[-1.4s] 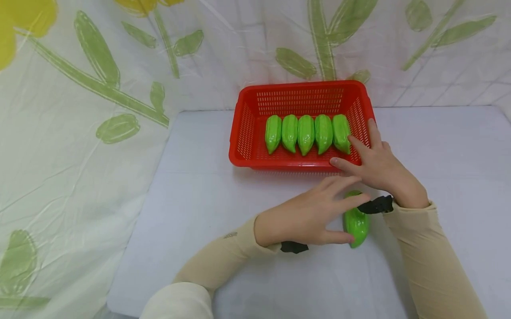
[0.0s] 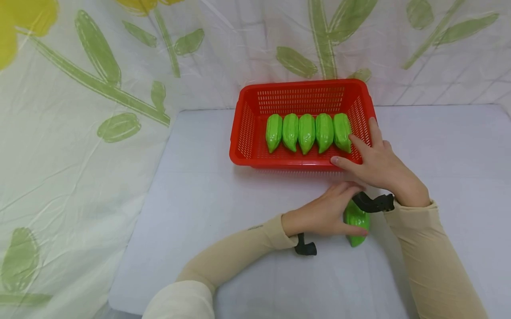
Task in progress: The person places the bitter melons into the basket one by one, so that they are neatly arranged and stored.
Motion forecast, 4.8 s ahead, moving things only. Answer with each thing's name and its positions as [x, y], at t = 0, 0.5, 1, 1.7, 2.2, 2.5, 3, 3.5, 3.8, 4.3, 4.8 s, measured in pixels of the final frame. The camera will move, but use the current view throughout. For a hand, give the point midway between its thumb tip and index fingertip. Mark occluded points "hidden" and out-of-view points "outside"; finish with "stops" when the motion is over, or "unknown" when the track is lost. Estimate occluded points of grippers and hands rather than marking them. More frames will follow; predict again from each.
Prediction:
green toy bitter melon: [357, 219] [357, 219] [347, 215] [336, 204] [336, 202] [336, 202] [335, 199] [322, 175] [306, 152] [291, 133] [275, 125]
left hand: [364, 212] [365, 213] [355, 211] [342, 209] [340, 210] [342, 211] [342, 208] [329, 180] [314, 154] [299, 128] [281, 115]

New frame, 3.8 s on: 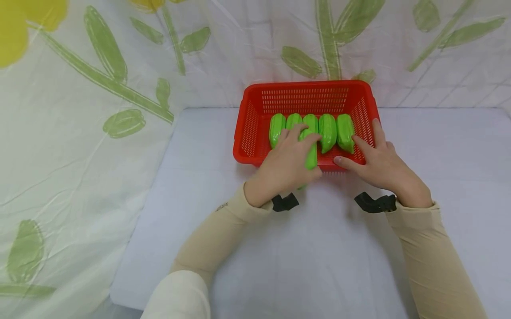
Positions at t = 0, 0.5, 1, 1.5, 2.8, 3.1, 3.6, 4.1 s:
green toy bitter melon: [309, 152] [295, 133] [278, 125] [267, 130] [263, 135] stops
left hand: [317, 154] [303, 128] [285, 115] [274, 118] [270, 121] [270, 121] [282, 110] [288, 124]

